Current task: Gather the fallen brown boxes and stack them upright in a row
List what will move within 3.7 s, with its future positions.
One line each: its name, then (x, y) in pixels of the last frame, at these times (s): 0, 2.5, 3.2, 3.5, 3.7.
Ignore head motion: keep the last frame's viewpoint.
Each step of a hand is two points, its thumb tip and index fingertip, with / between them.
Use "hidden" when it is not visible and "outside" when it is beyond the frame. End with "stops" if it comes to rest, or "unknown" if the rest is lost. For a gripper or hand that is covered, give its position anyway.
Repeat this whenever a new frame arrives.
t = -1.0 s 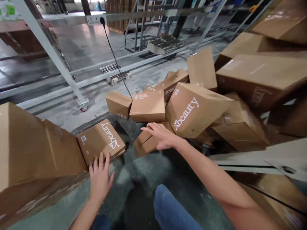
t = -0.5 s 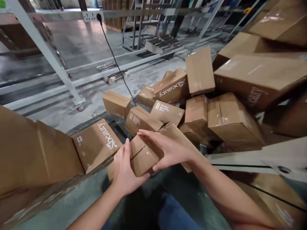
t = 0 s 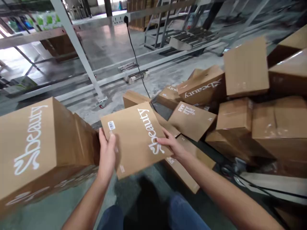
brown cardboard beauty box: (136, 137) (118, 118) (110, 133) stops
left hand: (114, 133)/(102, 127) (132, 176)/(121, 155) (113, 161)/(117, 145) (115, 161)/(116, 146) (139, 181)/(146, 169)

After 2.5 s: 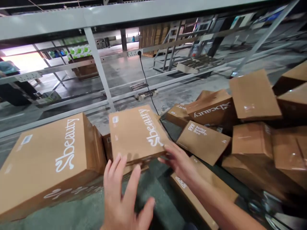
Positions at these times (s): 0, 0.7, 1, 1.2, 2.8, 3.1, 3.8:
brown cardboard beauty box: (137, 135) (125, 147) (125, 147) (125, 147) (125, 147) (125, 147) hidden
brown cardboard beauty box: (204, 190) (204, 190) (204, 190) (203, 189) outside (239, 185) (119, 140)
left hand: (144, 190)/(138, 166) (124, 174)/(130, 158) (127, 175)/(130, 159) (149, 199)/(157, 185) (200, 171)/(181, 144) (120, 139)/(117, 122) (110, 163)/(114, 144)

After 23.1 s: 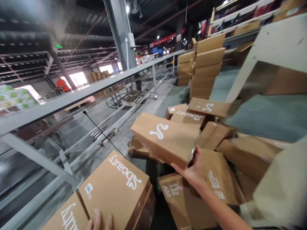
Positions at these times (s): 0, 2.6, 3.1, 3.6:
brown cardboard beauty box: (166, 139) (114, 194) stops
brown cardboard beauty box: hidden (173, 189) (172, 146) (72, 184)
right hand: (170, 160)/(186, 146) (178, 201)/(157, 172) (204, 187)/(188, 194) outside

